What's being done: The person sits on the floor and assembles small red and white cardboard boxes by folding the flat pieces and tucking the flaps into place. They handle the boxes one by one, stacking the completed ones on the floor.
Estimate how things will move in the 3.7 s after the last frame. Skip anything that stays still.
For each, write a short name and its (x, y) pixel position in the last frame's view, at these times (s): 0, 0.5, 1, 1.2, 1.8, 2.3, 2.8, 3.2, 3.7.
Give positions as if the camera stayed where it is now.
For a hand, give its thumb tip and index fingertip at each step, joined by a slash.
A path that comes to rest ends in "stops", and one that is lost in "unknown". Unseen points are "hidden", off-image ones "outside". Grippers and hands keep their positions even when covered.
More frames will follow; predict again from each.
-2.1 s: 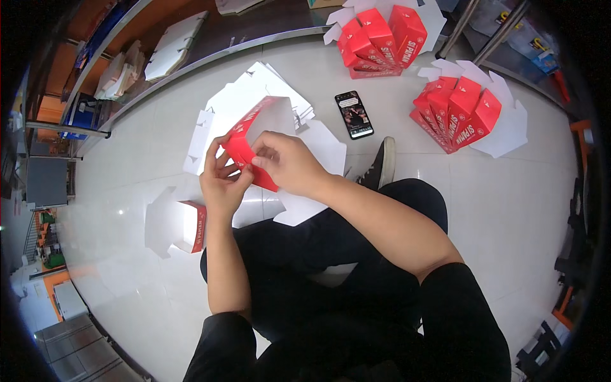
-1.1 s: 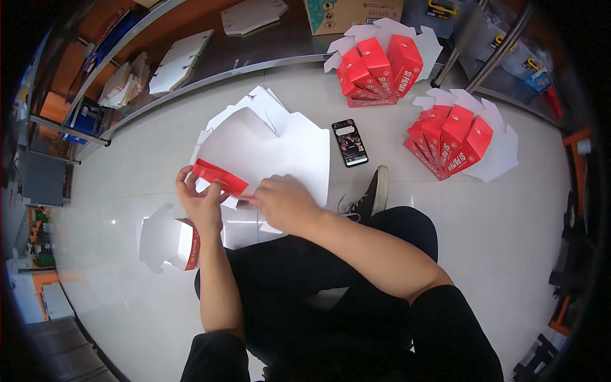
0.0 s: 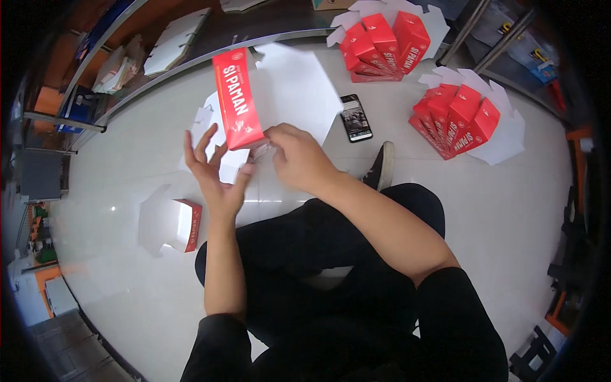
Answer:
red and white cardboard box: (267, 100) (196, 193) (238, 186) (228, 190) (152, 227) (166, 218) (170, 215) stops
red and white cardboard box: (212, 124) (212, 124) (212, 124) (212, 124) (212, 124) (212, 124) (226, 127) (230, 127) (228, 136)
left hand: (251, 162)/(198, 131) (162, 198)/(173, 187) (223, 209)/(216, 211) (212, 203)/(203, 195) (153, 254)/(151, 249) (158, 239)/(151, 243) (256, 152)/(242, 146) (251, 150)/(244, 149) (209, 123)/(205, 126)
right hand: (271, 151)/(266, 138) (269, 174)/(257, 166) (267, 221)/(254, 218) (261, 227)/(250, 227) (274, 172)/(261, 153) (280, 165)/(271, 150) (275, 199)/(277, 187) (271, 197)/(272, 186) (252, 173)/(259, 134)

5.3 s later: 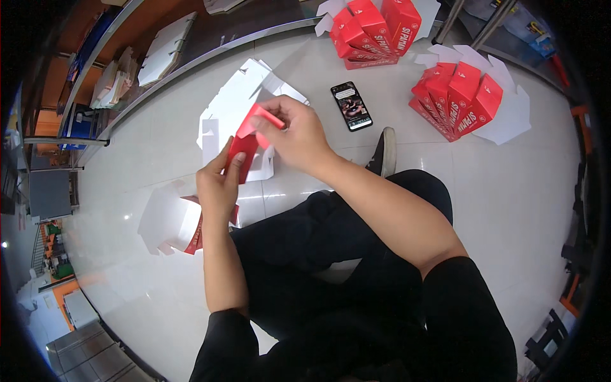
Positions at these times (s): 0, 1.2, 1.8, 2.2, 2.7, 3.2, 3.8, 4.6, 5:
red and white cardboard box: (248, 143) (250, 130) (254, 117) (257, 119) (260, 125) (249, 118) (237, 109) (257, 107) (271, 110)
left hand: (239, 152)/(230, 139) (240, 156)/(212, 130) (237, 157)/(213, 129) (240, 159)/(210, 135) (240, 150)/(211, 131) (227, 153)/(201, 128) (218, 150)/(195, 138) (233, 152)/(215, 130) (244, 151)/(221, 127)
right hand: (252, 125)/(260, 110) (253, 126)/(249, 120) (255, 129)/(259, 113) (251, 141)/(257, 125) (247, 148)/(252, 128) (244, 152)/(244, 140) (255, 151)/(257, 147) (251, 155)/(261, 157) (247, 160)/(262, 151)

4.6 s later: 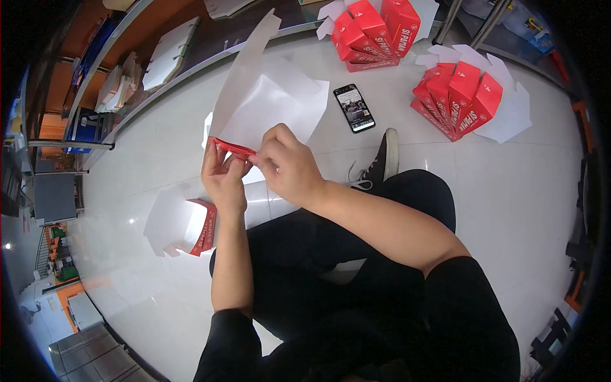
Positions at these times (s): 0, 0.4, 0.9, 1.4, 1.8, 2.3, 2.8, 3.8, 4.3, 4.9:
red and white cardboard box: (260, 110) (270, 114) (218, 135) (234, 122) (258, 146) (262, 156) (265, 157) (261, 131) (256, 135) (263, 125)
left hand: (238, 155)/(220, 133) (249, 154)/(225, 130) (187, 158)/(184, 151) (204, 162)/(197, 136) (250, 158)/(227, 135) (250, 157)/(226, 137) (245, 158)/(224, 137) (235, 160)/(212, 131) (221, 154)/(194, 134) (238, 157)/(214, 127)
right hand: (255, 158)/(265, 159) (251, 162)/(266, 153) (287, 152)/(280, 139) (251, 155)/(249, 149) (255, 145)/(252, 136) (259, 142)/(269, 121) (253, 159)/(266, 154) (260, 160)/(269, 157) (258, 192)/(263, 175) (263, 160)/(269, 156)

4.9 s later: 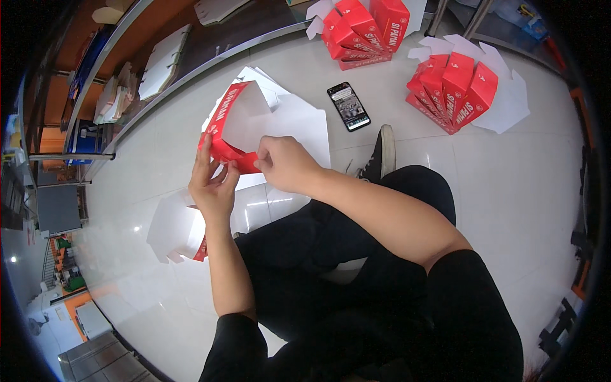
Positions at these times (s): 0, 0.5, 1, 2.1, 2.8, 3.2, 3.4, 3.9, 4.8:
red and white cardboard box: (258, 129) (249, 133) (252, 119) (152, 243) (166, 240) (168, 232) stops
red and white cardboard box: (227, 106) (227, 106) (227, 106) (227, 106) (227, 106) (229, 146) (242, 129) (244, 128) (235, 160)
left hand: (233, 163)/(207, 134) (246, 168)/(233, 136) (216, 165)/(191, 137) (163, 266)/(169, 261) (171, 233)/(165, 233) (220, 165)/(203, 160) (217, 168)/(209, 163) (203, 165)/(202, 158) (232, 172)/(224, 162)
right hand: (258, 164)/(264, 160) (260, 164)/(266, 159) (262, 164)/(253, 159) (268, 172)/(249, 144) (273, 168)/(261, 142) (277, 182)/(266, 162) (271, 179)/(265, 165) (255, 145)/(265, 127) (254, 134)/(248, 128)

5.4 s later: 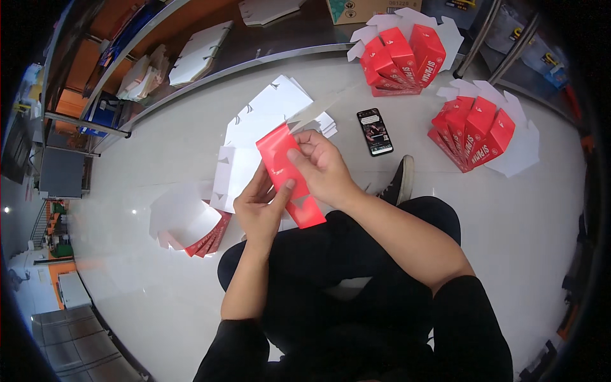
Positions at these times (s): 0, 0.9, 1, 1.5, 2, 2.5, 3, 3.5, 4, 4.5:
red and white cardboard box: (286, 167) (288, 146) (291, 148) (302, 155) (261, 128) (286, 131) (261, 147) (301, 169) (294, 166) (294, 167)
left hand: (288, 180)/(266, 156) (267, 176)/(239, 157) (269, 176)/(239, 157) (280, 183)/(256, 146) (246, 168)/(231, 157) (274, 175)/(248, 155) (231, 165)/(221, 157) (290, 180)/(267, 152) (283, 170)/(262, 155) (275, 168)/(258, 155)
right hand: (289, 152)/(285, 146) (284, 170)/(288, 167) (281, 172)/(288, 166) (276, 186)/(278, 162) (288, 180)/(285, 176) (290, 175)/(287, 172) (301, 173)/(294, 156) (289, 155)/(285, 147) (296, 146)/(301, 145) (292, 149)/(305, 125)

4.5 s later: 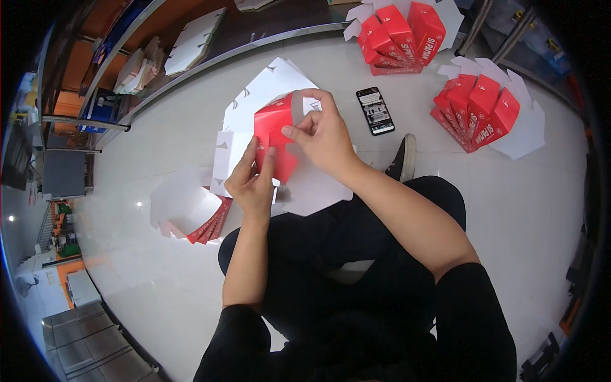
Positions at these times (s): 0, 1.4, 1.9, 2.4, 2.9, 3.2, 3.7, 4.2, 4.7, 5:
red and white cardboard box: (288, 148) (299, 130) (300, 135) (296, 130) (297, 135) (287, 138) (273, 102) (249, 144) (210, 141) (158, 168)
left hand: (270, 150)/(252, 138) (260, 154)/(237, 126) (264, 159)/(246, 125) (262, 157)/(241, 123) (271, 158)/(245, 122) (270, 154)/(240, 125) (230, 149)/(223, 133) (205, 154)/(212, 137) (193, 164)/(199, 151) (139, 206)/(141, 195)
right hand: (286, 130)/(299, 106) (287, 164)/(294, 161) (288, 165)/(296, 162) (281, 163)/(288, 159) (289, 161)/(296, 155) (293, 151)/(295, 137) (271, 144)/(287, 145) (282, 168)/(290, 145) (327, 147)/(339, 121) (334, 143)/(344, 124)

